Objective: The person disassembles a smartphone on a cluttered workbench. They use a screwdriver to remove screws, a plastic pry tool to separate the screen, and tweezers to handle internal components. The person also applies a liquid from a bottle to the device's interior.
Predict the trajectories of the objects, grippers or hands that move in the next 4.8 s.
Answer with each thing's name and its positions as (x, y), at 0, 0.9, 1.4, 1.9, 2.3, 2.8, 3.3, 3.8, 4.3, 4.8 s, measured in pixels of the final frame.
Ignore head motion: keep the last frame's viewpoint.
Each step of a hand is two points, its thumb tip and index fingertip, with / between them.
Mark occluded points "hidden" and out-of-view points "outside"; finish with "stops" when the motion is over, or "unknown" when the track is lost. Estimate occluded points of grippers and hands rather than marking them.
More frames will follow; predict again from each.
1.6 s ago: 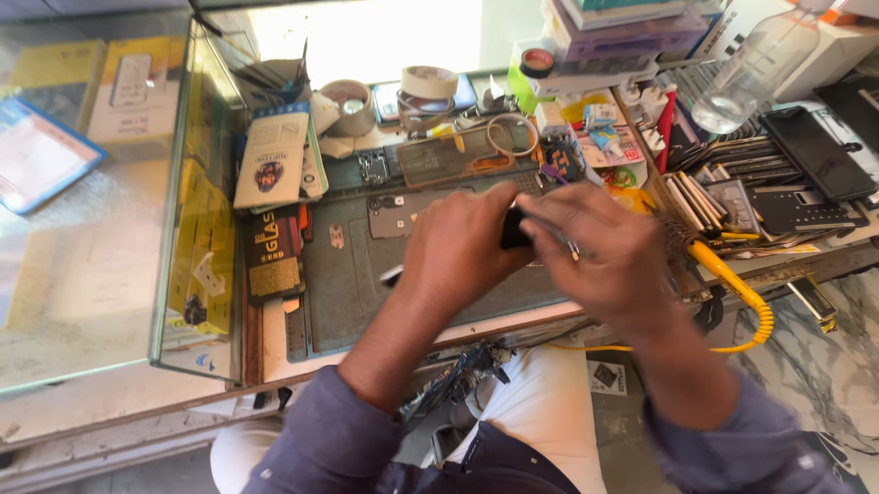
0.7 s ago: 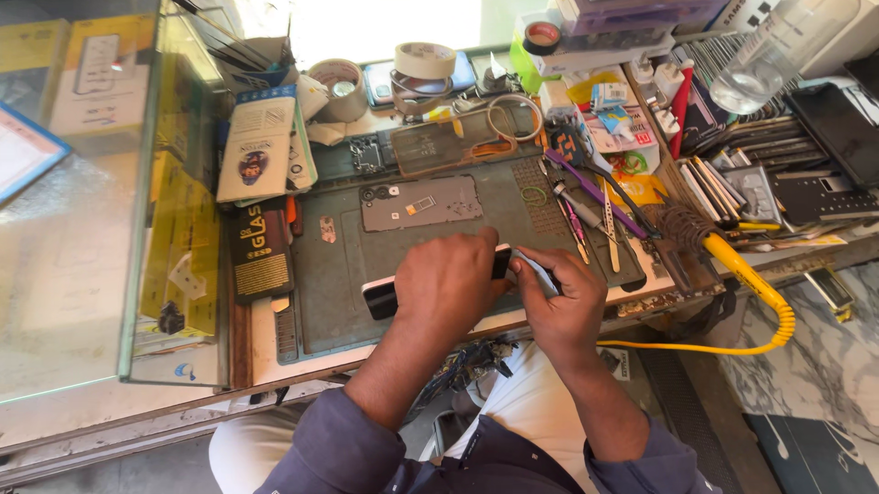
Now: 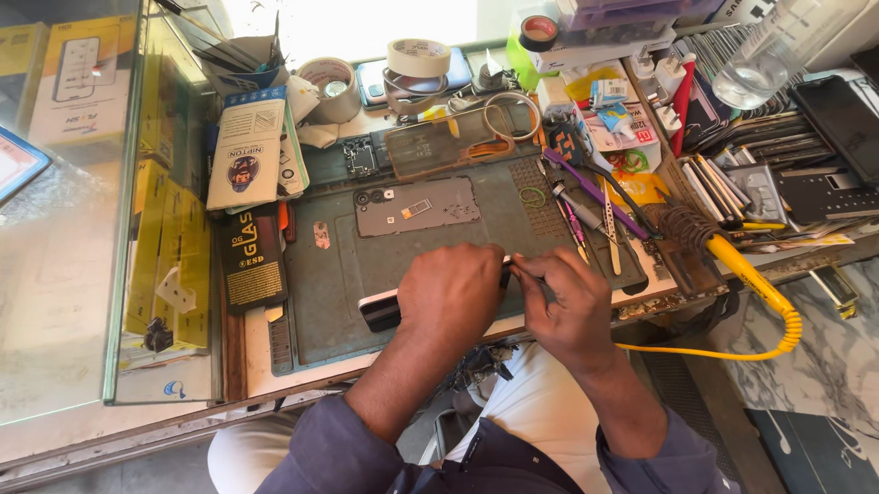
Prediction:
smartphone body with exposed battery: (387, 307) (474, 288) (475, 292) (463, 296) (450, 302) (428, 307) (417, 309) (398, 311) (389, 311) (404, 334)
silver phone midframe: (382, 298) (479, 271) (481, 270) (467, 278) (446, 289) (430, 295) (418, 299) (399, 295) (388, 302) (390, 317)
left hand: (493, 276)/(486, 277) (458, 315)/(464, 282) (447, 304)/(467, 275) (447, 322)/(457, 282) (433, 318)/(447, 289) (428, 319)/(445, 289) (425, 319)/(432, 298) (407, 327)/(420, 288) (410, 322)/(411, 299) (417, 329)/(414, 314)
right hand: (525, 269)/(524, 262) (525, 276)/(517, 257) (515, 286)/(493, 268) (494, 298)/(477, 284) (501, 299)/(470, 283) (454, 318)/(433, 301) (429, 325)/(416, 312) (422, 326)/(392, 311) (417, 323)/(390, 312) (404, 344)/(361, 334)

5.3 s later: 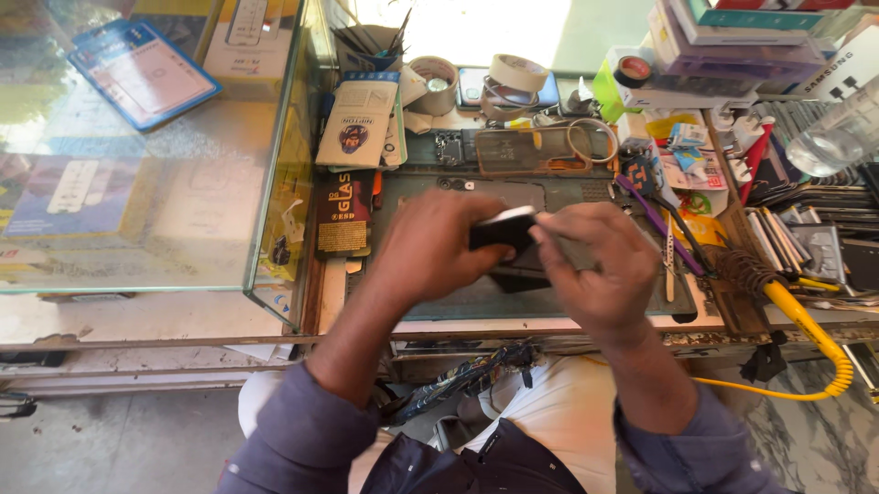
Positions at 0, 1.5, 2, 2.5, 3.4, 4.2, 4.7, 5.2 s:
smartphone body with exposed battery: (511, 247) (528, 268) (535, 231) (533, 248) (517, 219) (534, 227) (533, 232) (531, 237)
silver phone midframe: (508, 215) hidden (533, 212) (519, 214) (514, 211) (527, 208) stops
flat pale plastic pry tool: (545, 224) (576, 221) (577, 230) (543, 242) hidden hidden hidden (649, 167)
left hand: (498, 255)/(501, 231) (570, 238)/(545, 221) (570, 230)/(535, 232) (557, 230)/(532, 232) (559, 227)/(539, 219) (572, 228)/(544, 222) (584, 240)/(565, 224) (573, 225)/(545, 222)
right hand: (539, 230)/(549, 219) (578, 229)/(574, 209) (584, 238)/(571, 206) (550, 235)/(529, 211) (540, 238)/(518, 212) (562, 233)/(536, 205) (570, 247)/(548, 224) (645, 172)/(630, 148)

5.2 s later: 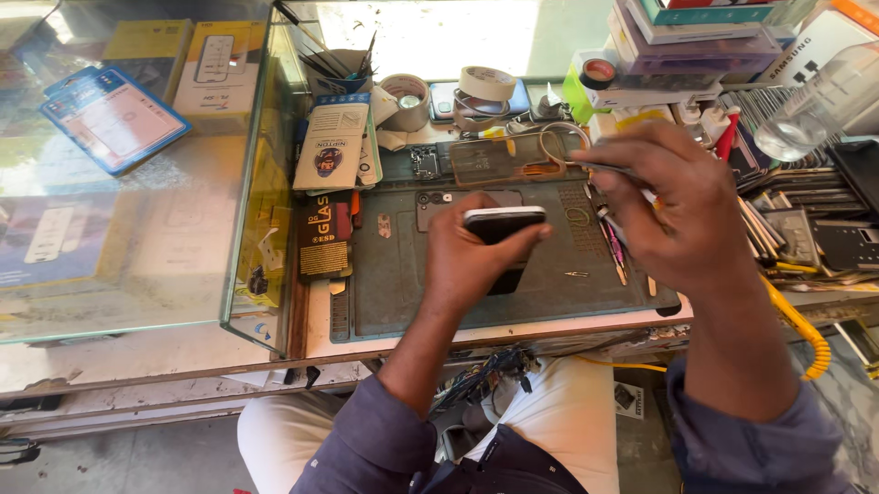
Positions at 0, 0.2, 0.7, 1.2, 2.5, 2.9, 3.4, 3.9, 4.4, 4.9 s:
smartphone body with exposed battery: (505, 244) (478, 247) (468, 258) (464, 259) (472, 280) (472, 282) (473, 281) (475, 281) (481, 280) (496, 280)
silver phone midframe: (503, 213) (469, 207) (477, 246) (464, 256) (472, 280) (472, 282) (473, 281) (475, 281) (492, 279) (528, 279)
flat pale plastic pry tool: (604, 170) (606, 222) (595, 238) stops
left hand: (544, 229)/(518, 228) (512, 221)/(487, 218) (448, 226)/(438, 214) (444, 252)/(448, 200) (438, 319)/(440, 245) (437, 319)/(439, 245) (439, 320)/(443, 244) (441, 315)/(438, 248) (479, 325)/(468, 247) (508, 313)/(501, 249)
right hand: (604, 174)/(587, 152) (598, 228)/(593, 204) (533, 290)/(481, 244) (519, 309)/(475, 249) (509, 269)/(502, 251) (503, 258)/(505, 251) (514, 257)/(514, 251) (538, 317)/(514, 243) (537, 310)/(519, 243) (538, 309)/(524, 249)

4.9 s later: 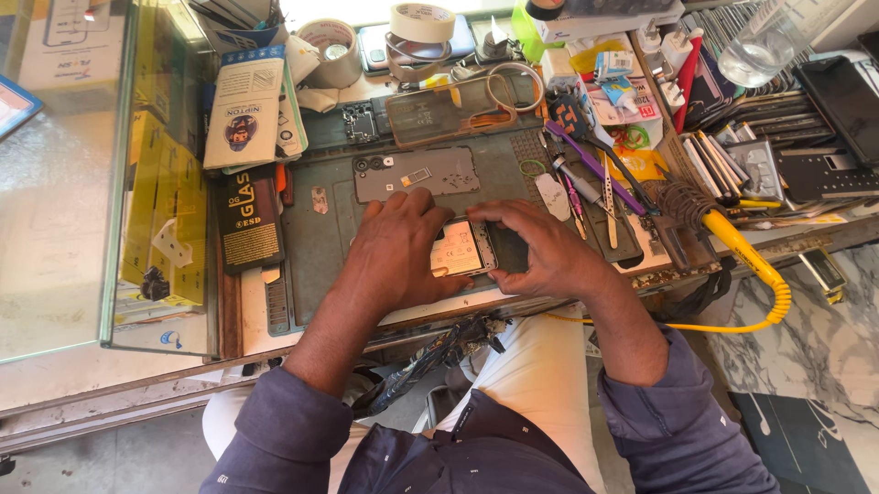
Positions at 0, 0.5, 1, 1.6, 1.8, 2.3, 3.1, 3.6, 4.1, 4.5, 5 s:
gray precision screwdriver: (584, 188) (584, 188) (584, 188) (584, 188) (584, 188) (579, 179) (517, 204) (514, 205) (498, 210) stops
right hand: (495, 277)/(474, 214) (499, 278)/(480, 241) (495, 281)/(482, 240) (495, 282)/(478, 246) (495, 284)/(478, 238) (585, 194)/(587, 170) (504, 221)/(529, 161) (501, 223)/(522, 168) (481, 227)/(485, 183) (496, 218)/(500, 172) (490, 223)/(494, 175)

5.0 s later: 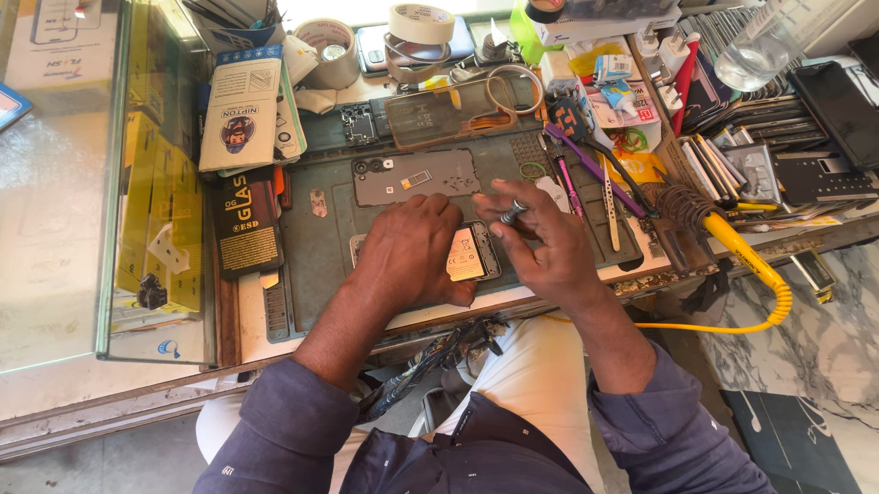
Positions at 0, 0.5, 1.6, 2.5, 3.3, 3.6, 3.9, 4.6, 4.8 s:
smartphone body with exposed battery: (459, 255) (458, 256) (457, 257) (431, 271) (431, 271) (431, 271) (431, 271) (421, 275) (415, 278)
silver phone midframe: (483, 251) (482, 252) (463, 236) (393, 218) (410, 211) (421, 219) (438, 246) (423, 268) (418, 275)
gray precision screwdriver: (510, 214) (507, 218) (519, 193) (504, 124) (494, 133) (520, 131) (518, 180) (495, 233) (488, 240)
left hand: (464, 290)/(447, 232) (465, 290)/(446, 231) (462, 282)/(448, 213) (402, 256)/(378, 188) (418, 251)/(404, 174) (433, 253)/(414, 184) (442, 286)/(437, 210) (413, 317)/(390, 221) (380, 344)/(351, 243)
right hand: (494, 228)/(499, 179) (499, 235)/(496, 189) (517, 207)/(526, 139) (500, 115)/(512, 110) (477, 138)/(498, 119) (501, 134)/(516, 118) (506, 194)/(501, 187) (475, 240)/(480, 217) (471, 251)/(473, 220)

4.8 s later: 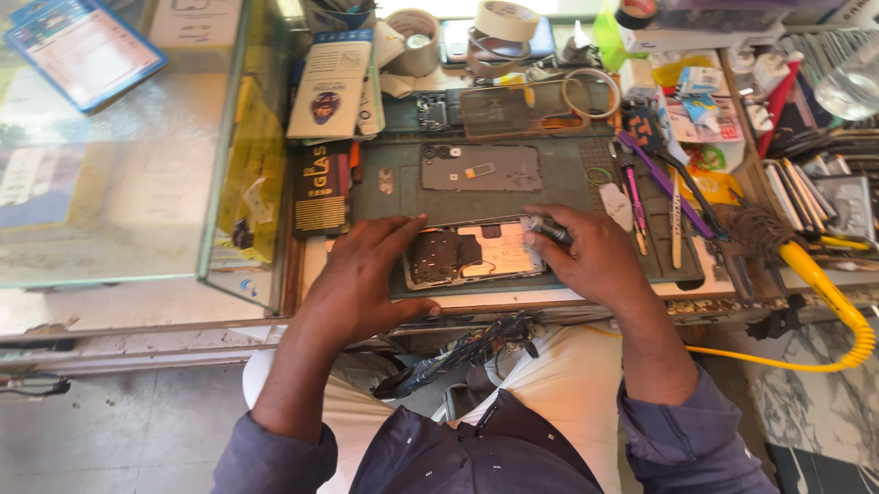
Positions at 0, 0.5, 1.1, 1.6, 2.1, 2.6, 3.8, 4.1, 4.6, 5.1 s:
smartphone body with exposed battery: (474, 254) (477, 254) (479, 255) (477, 256) (477, 254) (484, 215) (483, 213) (483, 213) (483, 213) (464, 216)
silver phone midframe: (474, 254) (478, 254) (482, 254) (479, 256) (478, 254) (484, 215) (491, 258) (486, 268) (474, 271) (473, 272)
gray precision screwdriver: (547, 229) (553, 231) (557, 225) (554, 231) (557, 241) (556, 208) (585, 286) (580, 303) (560, 311) (506, 209)
left hand: (431, 312)/(418, 215) (430, 292)/(430, 212) (440, 295)/(432, 207) (435, 307)/(433, 216) (430, 293)/(426, 213) (437, 244)/(432, 188) (424, 283)/(443, 263) (436, 308)/(435, 288) (438, 312)/(427, 297) (435, 257)/(425, 209)
right hand: (527, 240)/(531, 211) (532, 241)/(541, 214) (537, 229)/(535, 207) (525, 256)/(524, 200) (525, 286)/(530, 216) (523, 248)/(536, 174) (564, 274)/(558, 256) (553, 300)/(551, 278) (547, 307)/(536, 290) (484, 220)/(494, 209)

